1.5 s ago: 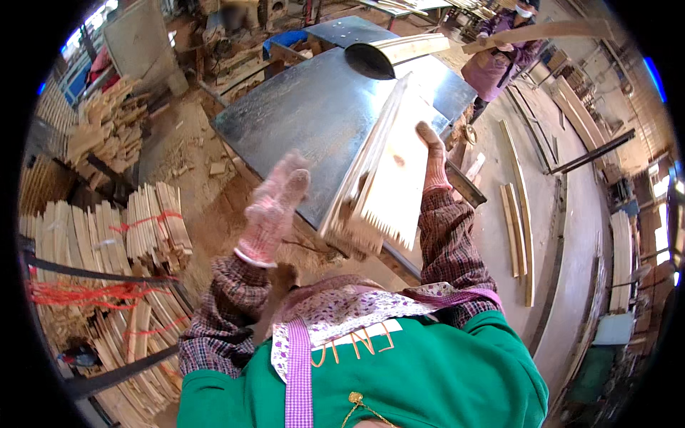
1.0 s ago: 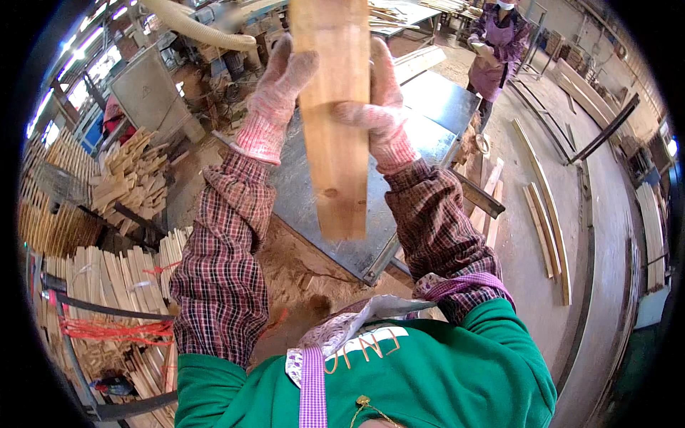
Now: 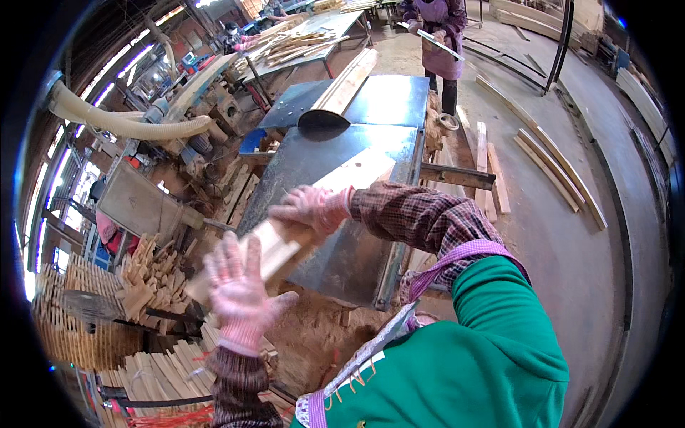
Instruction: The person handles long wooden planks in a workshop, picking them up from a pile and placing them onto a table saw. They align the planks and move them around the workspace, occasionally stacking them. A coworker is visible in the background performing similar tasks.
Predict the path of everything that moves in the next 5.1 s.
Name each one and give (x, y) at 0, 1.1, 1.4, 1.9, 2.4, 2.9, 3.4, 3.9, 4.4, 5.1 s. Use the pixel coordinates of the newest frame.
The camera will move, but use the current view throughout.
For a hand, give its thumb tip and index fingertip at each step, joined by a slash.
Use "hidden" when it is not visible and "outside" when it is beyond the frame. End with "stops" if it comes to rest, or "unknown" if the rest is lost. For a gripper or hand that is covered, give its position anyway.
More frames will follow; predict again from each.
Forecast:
bundle of pale wooden planks: (305, 219) (398, 187) (405, 179) (380, 179) (313, 166) (271, 167) (272, 168) (271, 169) (263, 178) (335, 212)
sliding metal saw tabletop: (337, 203) (337, 203) (337, 203) (327, 191) (274, 182) (237, 185) (242, 182) (242, 181) (237, 187) (319, 205)
left hand: (292, 294)/(253, 247) (404, 249)/(367, 216) (410, 256)/(375, 215) (381, 255)/(348, 216) (306, 235)/(274, 202) (262, 223)/(237, 196) (262, 225)/(239, 200) (263, 226)/(240, 200) (259, 237)/(231, 210) (311, 277)/(312, 256)
right hand: (313, 244)/(275, 210) (409, 213)/(378, 193) (411, 219)/(420, 189) (377, 216)/(385, 192) (302, 203)/(308, 184) (282, 231)/(284, 211) (322, 253)/(332, 243) (300, 246)/(307, 232) (256, 235)/(267, 223) (371, 271)/(371, 248)

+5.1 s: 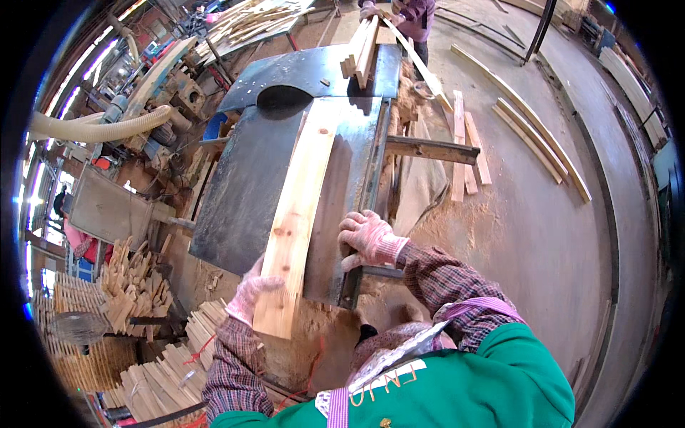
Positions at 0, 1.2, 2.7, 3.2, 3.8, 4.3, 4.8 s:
bundle of pale wooden planks: (300, 203) (331, 219) (372, 243) (348, 323) (368, 336) (383, 262) (393, 192)
sliding metal saw tabletop: (284, 193) (336, 184) (326, 199) (322, 191) stops
left hand: (279, 284)/(279, 255) (363, 259)/(322, 213) (416, 266)/(369, 228) (408, 365)/(348, 350) (418, 394)/(363, 380) (421, 318)/(369, 281) (439, 192)/(396, 164)
right hand: (346, 268)/(345, 240) (417, 266)/(410, 245) (448, 282)/(433, 262) (474, 300)/(463, 287) (465, 335)/(455, 321) (479, 303)/(472, 286) (486, 196)/(480, 182)

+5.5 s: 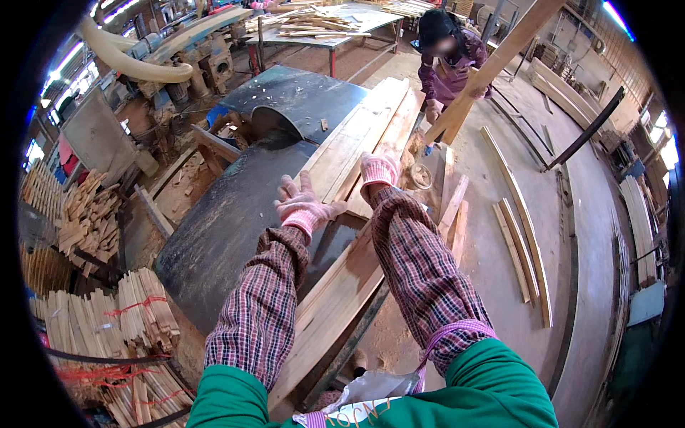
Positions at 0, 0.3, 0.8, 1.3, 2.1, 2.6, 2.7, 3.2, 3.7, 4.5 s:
bundle of long wooden slats: (364, 141) (362, 144) (364, 140) (312, 193) (292, 213) (324, 205) (327, 200) (324, 188) (312, 193) (315, 166)
left hand: (342, 206)/(297, 174) (325, 203)/(293, 179) (326, 202)/(311, 168) (239, 278)/(234, 246) (229, 229)/(235, 231) (293, 279)/(271, 229) (293, 281)/(279, 230) (288, 283)/(281, 232) (276, 277)/(267, 226) (243, 244)/(232, 202)
right hand: (364, 163)/(375, 168) (369, 183)/(375, 182) (357, 175)/(361, 176) (265, 278)/(261, 266) (354, 290)/(354, 272) (368, 305)/(370, 288) (372, 305)/(373, 287) (381, 310)/(386, 294) (372, 289)/(380, 263) (266, 216)/(254, 198)

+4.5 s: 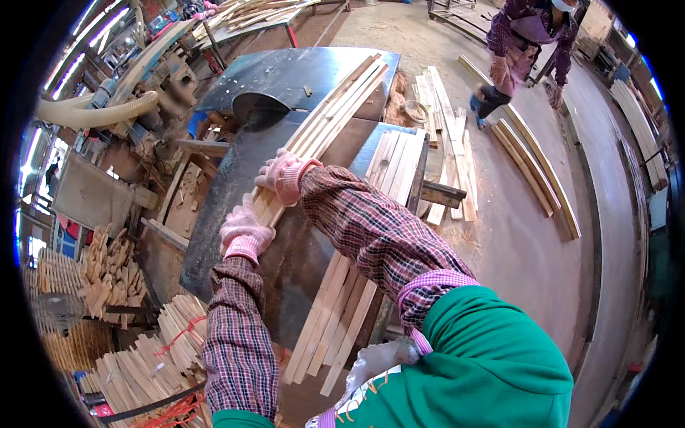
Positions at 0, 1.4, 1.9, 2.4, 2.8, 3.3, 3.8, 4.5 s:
bundle of long wooden slats: (316, 134) (249, 281) (277, 373) outside outside outside (441, 351) (510, 349)
left hand: (270, 234)/(244, 197) (257, 353)/(229, 338) (352, 368)/(315, 407) outside outside outside (465, 343)/(460, 358) (532, 319)/(547, 329)
right hand: (283, 199)/(265, 186) (281, 210)/(229, 214) (251, 313)/(227, 356) outside outside outside outside (355, 369)/(353, 378)

